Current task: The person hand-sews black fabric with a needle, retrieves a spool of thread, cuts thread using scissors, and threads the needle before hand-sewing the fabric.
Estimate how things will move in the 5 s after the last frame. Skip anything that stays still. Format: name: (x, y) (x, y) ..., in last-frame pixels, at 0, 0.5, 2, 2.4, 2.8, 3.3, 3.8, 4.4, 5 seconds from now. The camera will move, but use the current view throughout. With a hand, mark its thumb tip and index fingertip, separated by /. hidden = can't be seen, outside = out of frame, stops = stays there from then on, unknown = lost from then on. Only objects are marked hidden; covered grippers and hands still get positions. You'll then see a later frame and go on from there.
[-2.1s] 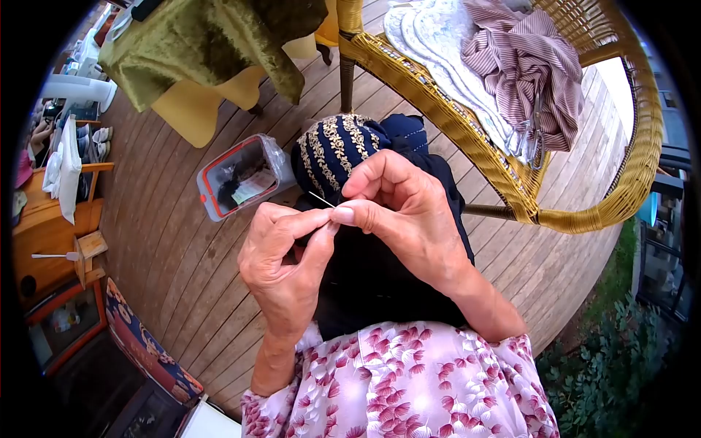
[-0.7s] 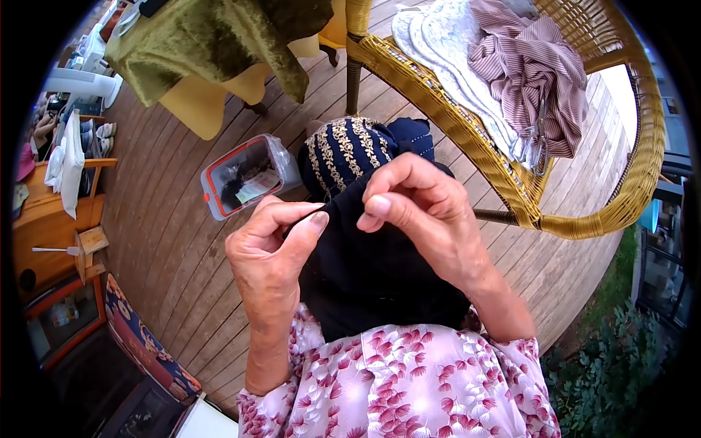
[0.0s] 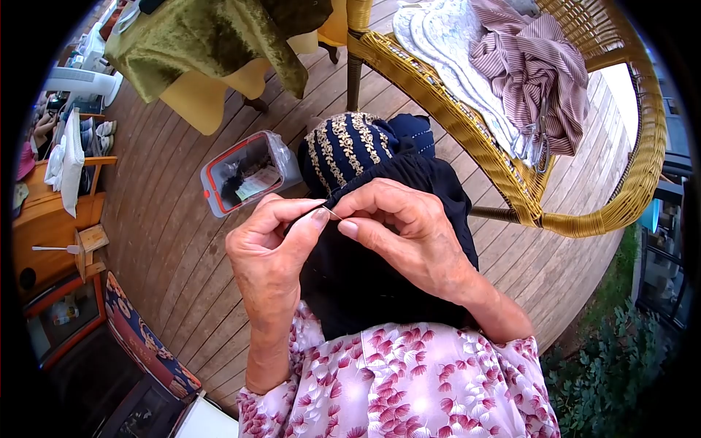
black fabric: (378, 274) (380, 274) (383, 262) (384, 259) (376, 261) (359, 248) (354, 250) (363, 252) (366, 260)
sewing needle: (332, 212) (334, 212) (352, 141) hidden hidden hidden hidden hidden hidden
left hand: (319, 214)/(318, 199) (322, 215)/(319, 200) (319, 218)/(311, 212) (320, 216)/(314, 208) (321, 217)/(311, 204) (268, 201)/(274, 199) (282, 209)/(272, 187) (267, 198)/(262, 193) (317, 209)/(310, 195)
right hand: (348, 228)/(342, 215) (350, 225)/(344, 215) (355, 154)/(348, 167) (411, 126)/(399, 128) (358, 192)/(359, 180) (366, 166)/(369, 155) unknown

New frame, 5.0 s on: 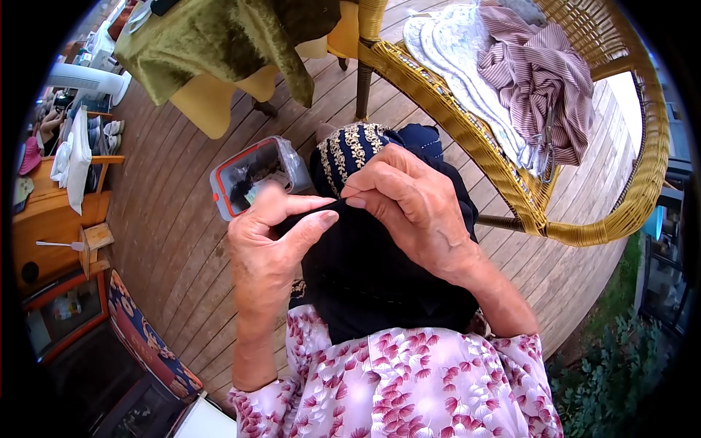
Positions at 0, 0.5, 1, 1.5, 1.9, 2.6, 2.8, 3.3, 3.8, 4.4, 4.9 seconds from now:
sewing needle: hidden (364, 208) (350, 209) (348, 204) (348, 203) (346, 203) (346, 203) (336, 204) (310, 199) (407, 126) (330, 218)
left hand: (331, 218)/(324, 204) (333, 214)/(328, 205) (332, 214)/(332, 201) (332, 211)/(332, 197) (332, 211)/(332, 197) (333, 212)/(333, 197) (332, 212)/(331, 197) (332, 223)/(328, 207) (313, 222)/(307, 211) (320, 222)/(315, 215) (317, 221)/(316, 211)
right hand: (354, 199)/(357, 190) (367, 217)/(375, 204) (367, 216)/(363, 202) (367, 214)/(362, 198) (367, 214)/(362, 198) (367, 213)/(362, 198) (366, 214)/(362, 198) (351, 212)/(360, 202) (331, 205)/(340, 198) (407, 141)/(396, 142) (353, 232)/(352, 221)

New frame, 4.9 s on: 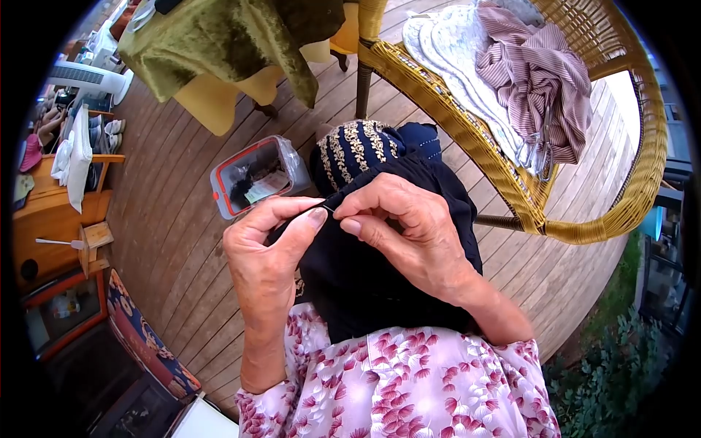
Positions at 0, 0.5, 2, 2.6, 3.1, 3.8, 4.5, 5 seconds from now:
black fabric: (377, 274) hidden (383, 268) (379, 278) (380, 281) (380, 283) (382, 288) (381, 276)
sewing needle: (330, 210) (333, 209) (354, 153) (331, 220) (329, 219) (330, 220) (305, 216) (363, 152)
right hand: (352, 224)/(351, 213) (351, 226)/(344, 209) (356, 167)/(353, 174) (344, 234)/(345, 228) (345, 231)/(341, 221) (347, 233)/(342, 223) (331, 226)/(334, 206) (367, 170)/(356, 171)

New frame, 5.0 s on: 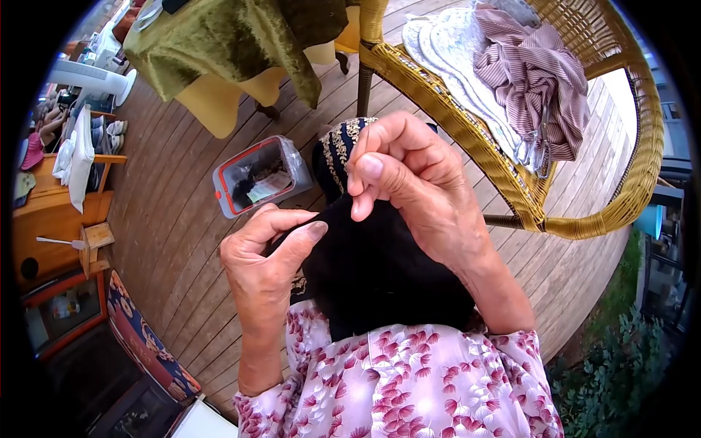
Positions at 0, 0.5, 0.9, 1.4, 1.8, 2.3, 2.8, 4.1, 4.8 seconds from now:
black fabric: (383, 265) (380, 275) (379, 280) (380, 281) (382, 280) (383, 279) (381, 271) (379, 281) (379, 282)
sewing needle: (366, 140) (333, 216) (331, 222) (332, 220) (331, 219) (320, 214) (312, 192) (327, 224) (326, 222)
right hand: (371, 156)/(359, 159) (351, 229)/(348, 222) (348, 236)/(340, 222) (350, 233)/(342, 221) (350, 233)/(342, 221) (339, 225)/(336, 210) (319, 202)/(332, 196) (347, 235)/(340, 224) (347, 234)/(338, 222)

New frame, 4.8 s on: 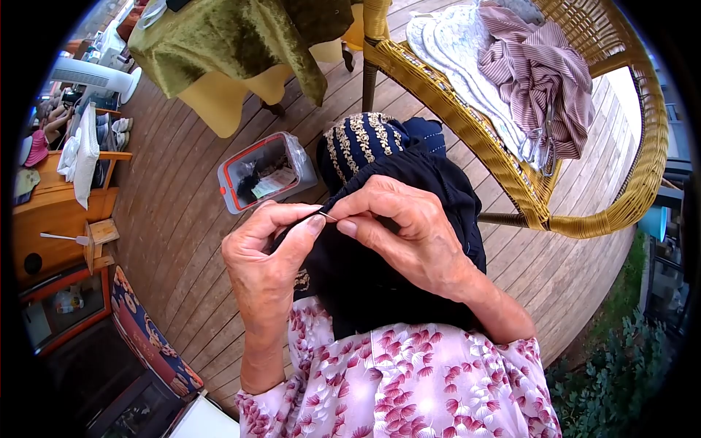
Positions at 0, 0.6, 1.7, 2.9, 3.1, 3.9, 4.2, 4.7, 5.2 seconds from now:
sewing needle: (328, 216) (326, 216) (361, 162) (323, 220) (324, 220) (287, 210) (312, 179) (313, 224) (314, 224)
left hand: (315, 218)/(314, 208) (312, 224)/(309, 214) (314, 226)/(309, 214) (311, 225)/(310, 213) (310, 228)/(306, 214) (300, 235)/(290, 224) (303, 234)/(297, 223) stops
right hand: (348, 228)/(339, 216) (345, 225)/(340, 215) (372, 172)/(360, 175) (344, 229)/(335, 216) (343, 230)/(334, 217) (307, 217)/(313, 206) (322, 179)/(324, 184) (338, 233)/(332, 225) (337, 236)/(327, 222)

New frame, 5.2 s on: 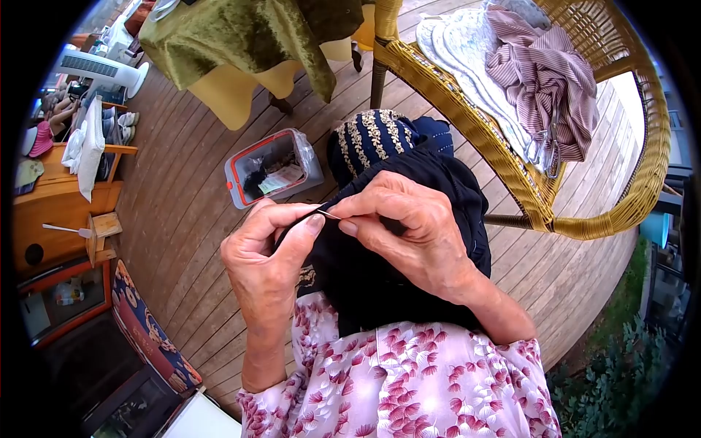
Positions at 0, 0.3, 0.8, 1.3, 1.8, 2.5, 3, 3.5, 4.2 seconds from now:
sewing needle: (328, 214) (328, 214) (328, 214) (303, 214) (362, 141) (340, 191) (345, 210) (325, 221) (327, 222)
left hand: (316, 220)/(313, 209) (316, 218)/(312, 207) (312, 224)/(307, 211) (313, 230)/(307, 222) (315, 230)/(309, 218) stops
right hand: (349, 226)/(341, 211) (351, 224)/(340, 210) (348, 226)/(338, 211) (326, 225)/(327, 207) (367, 155)/(361, 155) (353, 196)/(348, 196) (347, 227)/(347, 220) (345, 233)/(338, 217) (346, 231)/(337, 217)

